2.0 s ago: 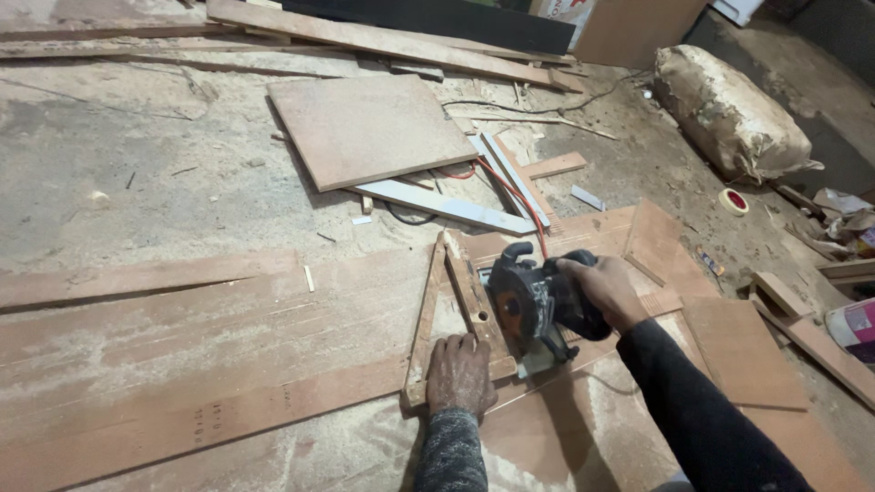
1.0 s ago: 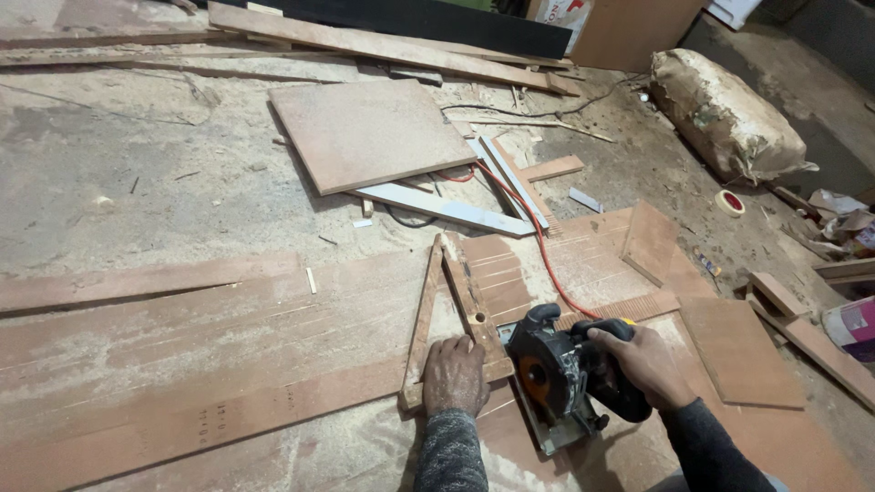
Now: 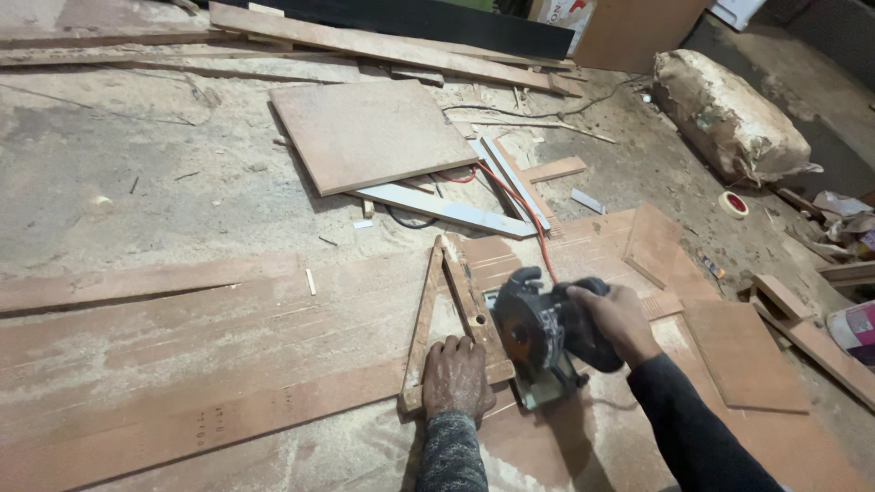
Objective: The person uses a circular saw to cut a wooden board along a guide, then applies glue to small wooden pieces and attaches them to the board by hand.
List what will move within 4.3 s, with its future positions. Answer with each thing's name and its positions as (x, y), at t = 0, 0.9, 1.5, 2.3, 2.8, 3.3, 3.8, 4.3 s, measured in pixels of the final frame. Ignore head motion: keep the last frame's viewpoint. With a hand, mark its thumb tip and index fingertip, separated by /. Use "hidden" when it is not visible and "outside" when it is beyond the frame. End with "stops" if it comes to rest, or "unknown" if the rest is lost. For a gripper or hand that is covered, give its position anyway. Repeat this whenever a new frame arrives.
black circular saw with orange cord: (550, 331) (577, 379) (569, 374) (553, 336) (554, 306) (579, 378) (569, 370) (563, 357)
right hand: (575, 291)/(579, 310) (606, 339)/(616, 359) (600, 333)/(597, 336) (580, 295)/(585, 319) (584, 268)/(579, 273) (607, 330)/(607, 349) (598, 330)/(596, 334) (592, 318)/(591, 330)

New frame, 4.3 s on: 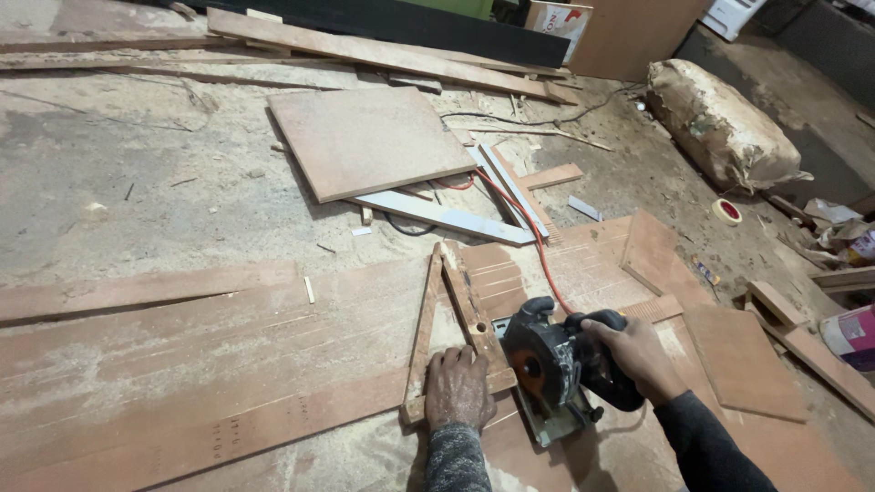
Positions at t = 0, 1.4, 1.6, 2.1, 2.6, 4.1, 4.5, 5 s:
black circular saw with orange cord: (561, 364) (711, 362) (717, 374) (703, 369) (693, 352) (565, 376) stops
left hand: (482, 394)/(479, 365) (486, 395)/(473, 342) (525, 387)/(505, 325) (531, 371)/(520, 318) (492, 406)/(469, 359) (485, 399)/(463, 353) stops
right hand: (589, 324)/(588, 337) (773, 384)/(752, 384) (772, 395)/(751, 393) (769, 402)/(743, 395) (736, 379)/(727, 380) (589, 345)/(599, 362) (589, 340)/(598, 355) (588, 344)/(575, 333)

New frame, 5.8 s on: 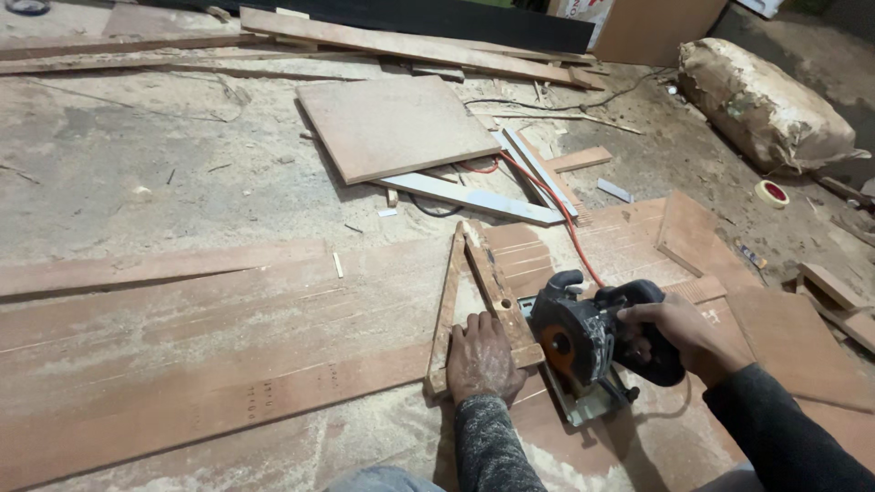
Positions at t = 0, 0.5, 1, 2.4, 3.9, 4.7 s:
black circular saw with orange cord: (593, 339) (575, 311) (596, 319) (593, 343) (603, 360) (598, 354)
left hand: (521, 371)/(489, 328) (519, 371)/(487, 328) (510, 366)/(504, 342) (516, 367)/(487, 329) (505, 369)/(503, 342) (504, 367)/(495, 333)
right hand: (624, 314)/(628, 323) (609, 286)/(609, 294) (626, 289)/(627, 295) (630, 319)/(630, 328) (643, 333)/(635, 325) (638, 331)/(637, 336)

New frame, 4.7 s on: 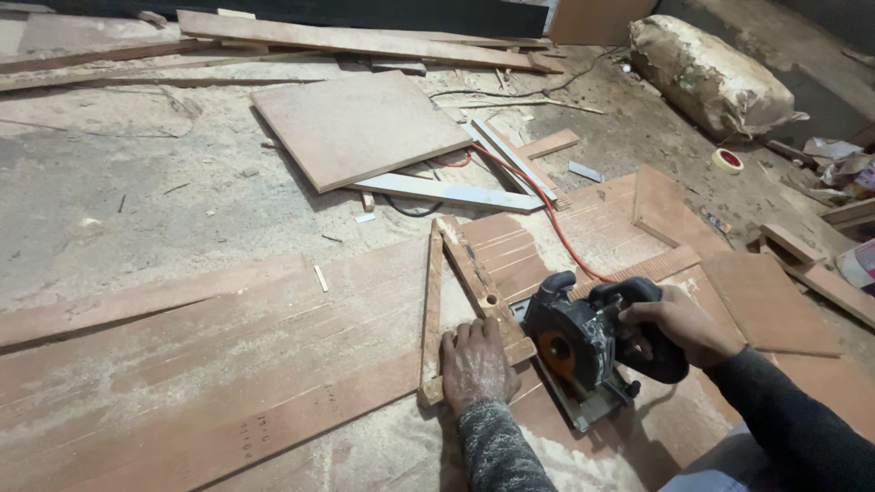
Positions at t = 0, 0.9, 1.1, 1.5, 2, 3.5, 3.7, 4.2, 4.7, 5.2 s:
black circular saw with orange cord: (591, 342) (564, 303) (557, 285) (614, 336) (665, 325) (791, 349) (781, 373) (783, 360) stops
small pale wooden stick: (321, 277) (321, 277) (321, 277) (321, 277) (321, 277) (321, 277) (321, 277) (294, 276) (437, 289) (569, 302)
left hand: (501, 365)/(488, 331) (502, 371)/(490, 325) (506, 373)/(491, 332) (509, 364)/(495, 340) (513, 366)/(496, 339) (507, 363)/(498, 343) (508, 360)/(496, 336) (398, 289)/(383, 282) (415, 259)/(410, 255) (560, 315)/(551, 303)
right hand: (627, 316)/(626, 321) (598, 274)/(599, 282) (586, 256)/(586, 261) (650, 306)/(640, 299) (724, 307)/(705, 305) (467, 374)/(467, 362) (429, 372)/(430, 358) (265, 349)/(270, 329) (687, 408)/(685, 400) (630, 367)/(621, 346)

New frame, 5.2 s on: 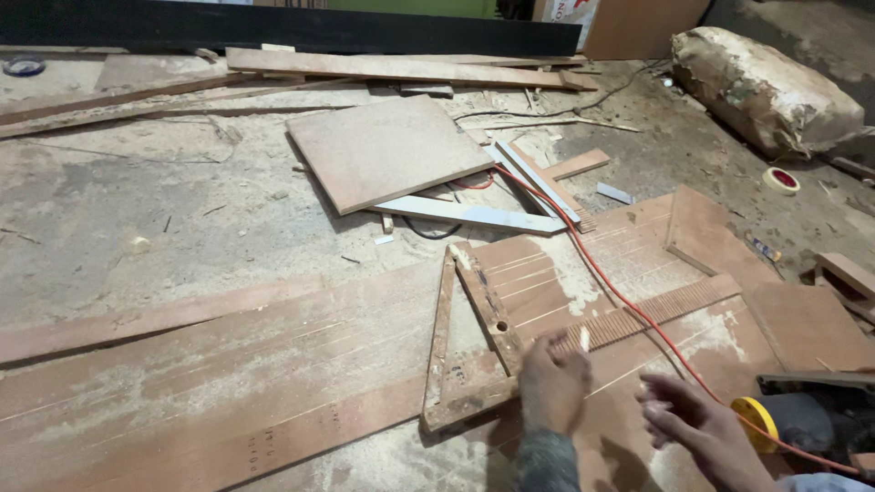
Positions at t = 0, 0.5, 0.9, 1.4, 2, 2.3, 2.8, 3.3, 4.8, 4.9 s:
small pale wooden stick: (585, 338) (588, 381) (596, 395) (790, 369) (790, 369) (790, 369) (790, 369) hidden (586, 356) hidden
left hand: (575, 351)/(568, 338) (585, 402)/(571, 366) (602, 407)/(586, 377) (560, 366)/(549, 341) (551, 371)/(532, 338) (553, 369)/(538, 335) (715, 338)/(708, 335) (714, 352)/(711, 351) (568, 389)/(562, 361) (556, 378)/(549, 350)
right hand: (655, 413)/(649, 389) (602, 396)/(588, 375) (603, 392)/(594, 387) (605, 357)/(597, 353) (605, 351)/(597, 354) (620, 347)/(614, 352) (733, 350)/(736, 352) (736, 360)/(735, 358) (577, 369)/(572, 351) (596, 350)/(589, 344)

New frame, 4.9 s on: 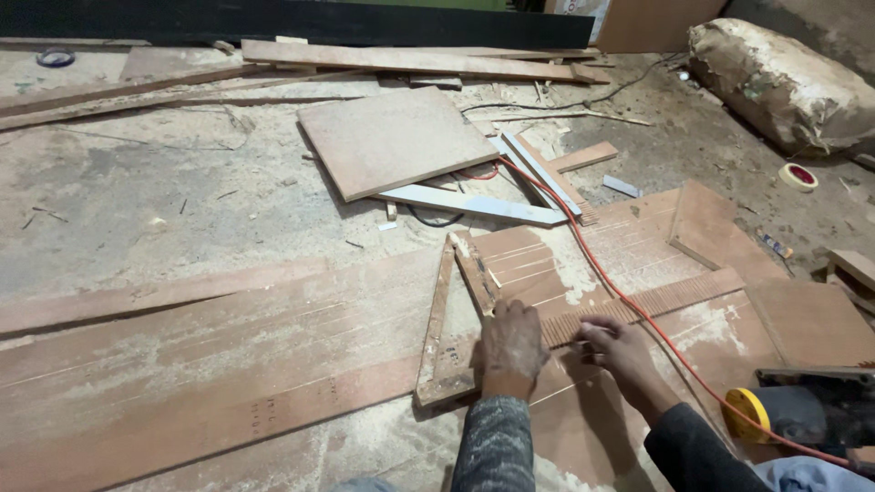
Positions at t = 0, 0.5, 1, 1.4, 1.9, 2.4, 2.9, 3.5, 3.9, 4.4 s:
small white glue bottle: hidden hidden hidden hidden hidden hidden (588, 377) (587, 388) (605, 360) (629, 328)
left hand: (542, 359)/(536, 331) (537, 350)/(528, 325) (535, 351)/(523, 325) (536, 351)/(523, 326) (559, 322)/(535, 299) (545, 327)/(519, 305) (555, 333)/(552, 324) (598, 355)/(581, 357) (557, 374)/(544, 371) (561, 337)/(567, 329)
right hand: (584, 332)/(578, 327) (600, 321)/(592, 319) (628, 323)/(618, 320) (707, 357)/(685, 344) (736, 424)/(721, 412) (752, 446)/(737, 430) (583, 391)/(567, 367) (584, 405)/(570, 406) (593, 371)/(582, 357) (623, 334)/(605, 316)

